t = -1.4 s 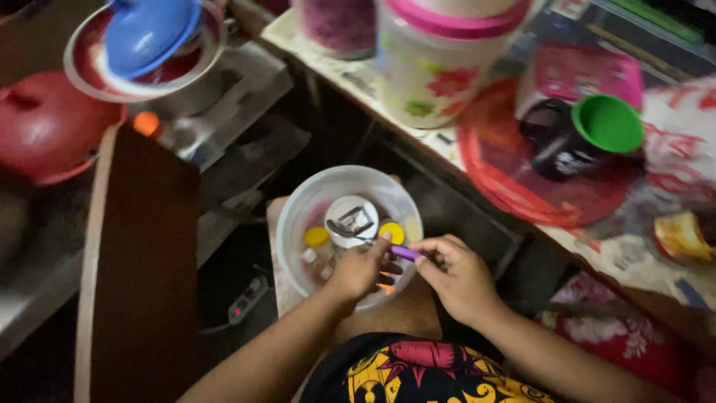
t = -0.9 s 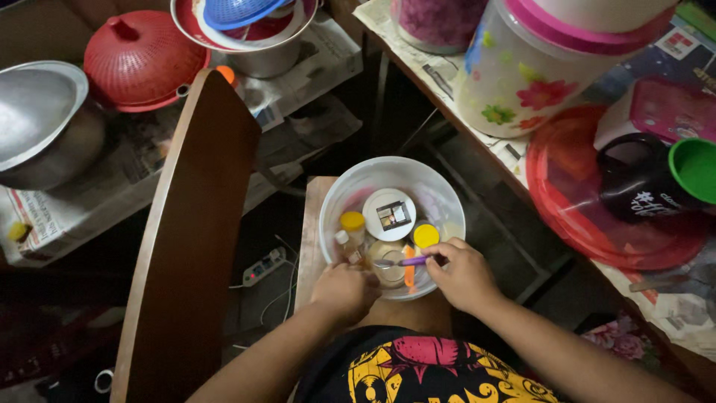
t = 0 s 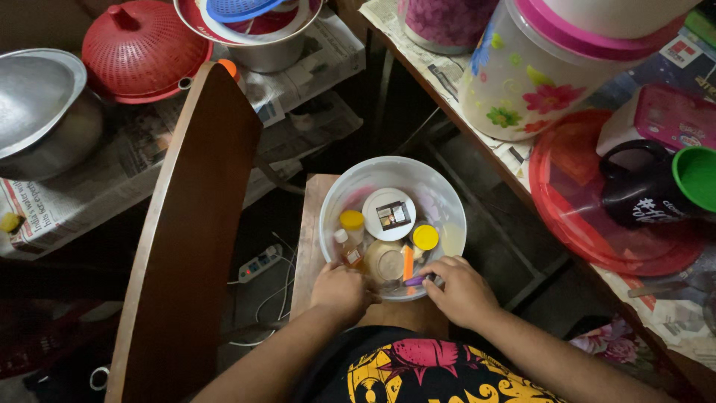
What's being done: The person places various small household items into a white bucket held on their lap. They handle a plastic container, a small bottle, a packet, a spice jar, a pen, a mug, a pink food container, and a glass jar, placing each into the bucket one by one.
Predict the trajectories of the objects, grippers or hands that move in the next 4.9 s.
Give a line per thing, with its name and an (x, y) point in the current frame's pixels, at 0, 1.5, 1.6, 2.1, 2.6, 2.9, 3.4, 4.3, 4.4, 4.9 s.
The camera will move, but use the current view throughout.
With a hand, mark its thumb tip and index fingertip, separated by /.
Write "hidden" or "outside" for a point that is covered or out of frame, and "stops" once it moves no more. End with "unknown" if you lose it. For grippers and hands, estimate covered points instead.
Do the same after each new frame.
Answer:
purple-handled spoon: (412, 281) (392, 241) stops
small flat metal tool: (658, 289) (658, 289) (658, 289) (658, 289) (658, 289) (658, 289) (612, 268) (688, 303) (655, 232) (414, 247)
left hand: (377, 300)/(371, 298) (389, 293)/(373, 289) (391, 292)/(373, 290) (394, 294)/(377, 293) (389, 268)/(384, 259) (393, 261)/(386, 206) (439, 268)/(452, 236) (453, 265)/(460, 246) (466, 259)/(465, 254) (412, 239)/(428, 247)
right hand: (426, 282)/(423, 274) (421, 285)/(421, 281) (423, 285)/(422, 280) (427, 283)/(427, 277) (426, 249)/(435, 242) (432, 265)/(424, 231) (597, 260)/(628, 245) (688, 276)/(693, 281) (658, 272)/(668, 277) (434, 285)/(431, 277)

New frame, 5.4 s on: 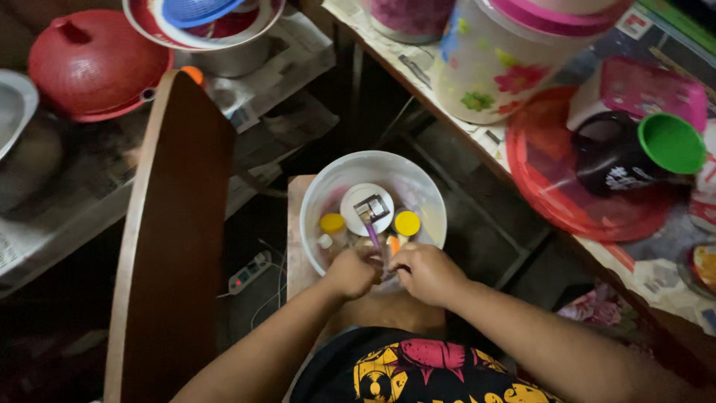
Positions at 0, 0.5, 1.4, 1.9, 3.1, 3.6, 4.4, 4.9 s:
black mug with green interior: (638, 157) (638, 157) (638, 157) (669, 135) (417, 215) (383, 241) (373, 246) (378, 249)
left hand: (377, 272)/(383, 256) (376, 290)/(380, 277) (403, 219)/(416, 217) (459, 200)/(458, 190) (398, 228)/(392, 223) (372, 251)/(364, 248) (370, 268)/(374, 254) (365, 266)/(370, 248)
right hand: (400, 271)/(395, 268) (396, 280)/(388, 280) (405, 227)/(405, 205) (592, 162)/(615, 128) (456, 234)/(447, 216) (459, 255)/(453, 237) (440, 268)/(433, 251) (427, 287)/(417, 265)

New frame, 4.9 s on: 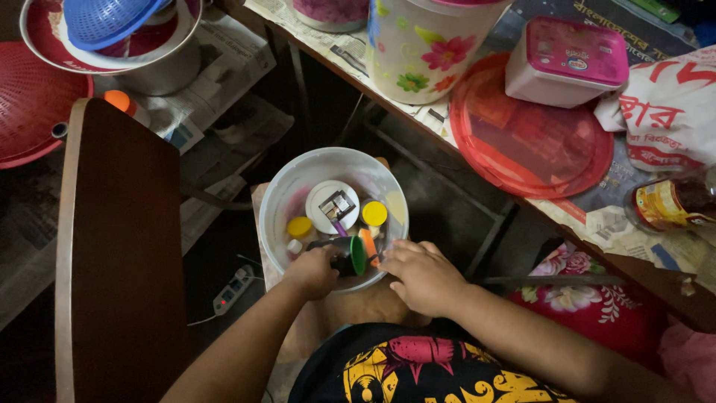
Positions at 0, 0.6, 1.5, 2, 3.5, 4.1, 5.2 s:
white rectangular food container: (559, 78) (559, 78) (577, 76) (572, 108) (249, 272) (271, 269) (281, 289)
pink rectangular lid: (576, 52) (576, 52) (594, 55) (585, 87) (235, 267) (262, 264) (269, 288)
left hand: (334, 274)/(338, 255) (332, 269)/(335, 261) (329, 267)/(332, 255) (339, 253)/(336, 241) (248, 236)/(298, 214) (269, 240)/(316, 222) (293, 239)/(336, 241)
right hand: (395, 288)/(383, 267) (499, 135)/(495, 134) (607, 76)/(582, 87) (613, 107)/(606, 112) (275, 319)/(274, 259) (302, 304)/(293, 246) (347, 338)/(315, 299)

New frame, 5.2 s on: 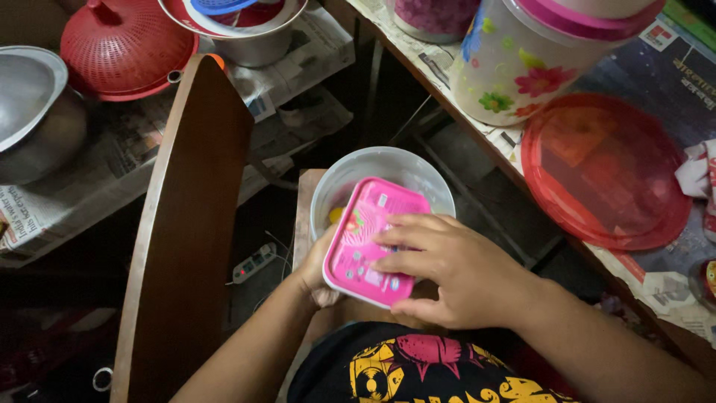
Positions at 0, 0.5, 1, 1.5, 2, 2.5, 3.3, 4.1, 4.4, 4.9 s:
white rectangular food container: (373, 249) (373, 227) (376, 226) (372, 231) (362, 239) (369, 244) (388, 244) (397, 236) stops
pink rectangular lid: (377, 242) (377, 210) (381, 212) (400, 160) (492, 118) (436, 227) (428, 284) hidden hidden (379, 293)
soldered circuit board with blue capacitor: hidden hidden hidden (381, 208) (370, 218) (377, 223) (394, 222) (401, 210) (421, 192) (428, 192)
brown perforated circuit board: hidden hidden hidden (359, 255) (346, 270) (351, 273) (371, 277) (388, 264) (390, 256) (389, 253)
left hand: (349, 215)/(387, 226) (331, 192)/(386, 208) (344, 207)/(392, 223) (333, 218)/(376, 228) (315, 221)/(358, 229) (297, 223)/(359, 233) (349, 231)/(379, 236) (360, 228)/(383, 229) stops
right hand: (400, 315)/(378, 271) (400, 277)/(396, 255) (400, 276)/(394, 258) (447, 179)/(444, 168) (578, 118)/(566, 118) (469, 196)/(458, 200) (449, 214)/(431, 212) (403, 245)/(398, 207) (438, 203)/(426, 181) (448, 199)/(432, 183)

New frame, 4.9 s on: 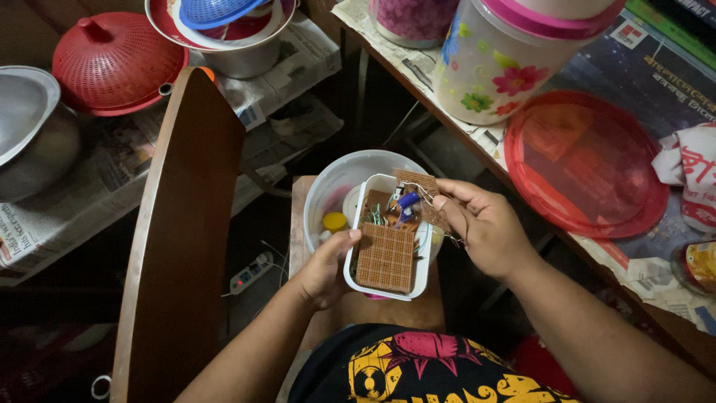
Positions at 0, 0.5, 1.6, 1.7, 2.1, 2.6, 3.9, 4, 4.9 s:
white rectangular food container: (390, 237) (392, 228) (382, 226) (382, 226) (384, 223) (384, 223) (382, 228) (382, 228) (390, 234)
pink rectangular lid: (377, 297) (352, 209) (336, 209) (338, 208) (342, 208) (383, 287) (399, 203) (398, 203) (405, 229)
soldered circuit board with blue capacitor: (418, 196) (389, 206) (395, 192) (396, 192) (383, 198) (384, 204) hidden hidden hidden
brown perforated circuit board: (385, 257) (390, 260) (410, 221) (410, 221) (386, 253) (391, 257) hidden hidden hidden
left hand: (353, 230)/(381, 237) (359, 229)/(379, 214) (352, 236)/(371, 213) (353, 237)/(371, 214) (357, 235)/(373, 211) (346, 229)/(381, 228) (367, 237)/(381, 217) (366, 238)/(381, 216) (364, 234)/(394, 230)
right hand: (438, 201)/(422, 186) (375, 272)/(382, 220) (407, 226)/(400, 183) (406, 226)/(398, 184) (376, 266)/(369, 214) (412, 227)/(421, 184) (369, 244)/(377, 208) (368, 247)/(373, 213) (417, 211)/(405, 200)

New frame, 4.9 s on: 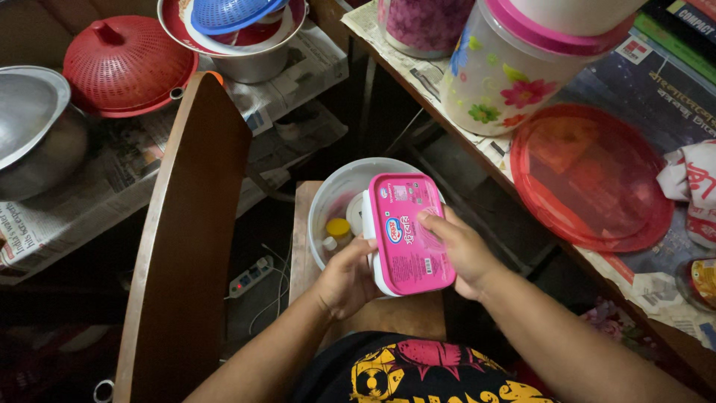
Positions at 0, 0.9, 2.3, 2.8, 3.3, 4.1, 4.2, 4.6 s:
white rectangular food container: (397, 237) (395, 235) (411, 273) (409, 282) (412, 231) (406, 240) stops
pink rectangular lid: (412, 233) (395, 230) (413, 270) (410, 280) (413, 227) (409, 238) stops
left hand: (372, 237)/(400, 234) (368, 237)/(399, 243) (383, 210)/(401, 230) (381, 216)/(402, 229) (381, 230)/(386, 221) (358, 223)/(361, 226) (366, 229)/(360, 248) (363, 233)/(359, 247)
right hand: (425, 216)/(412, 205) (429, 206)/(401, 209) (450, 245)/(430, 233) (437, 216)/(411, 230) (479, 205)/(442, 210) (451, 197)/(423, 216) (460, 193)/(429, 211) (460, 197)/(426, 209)

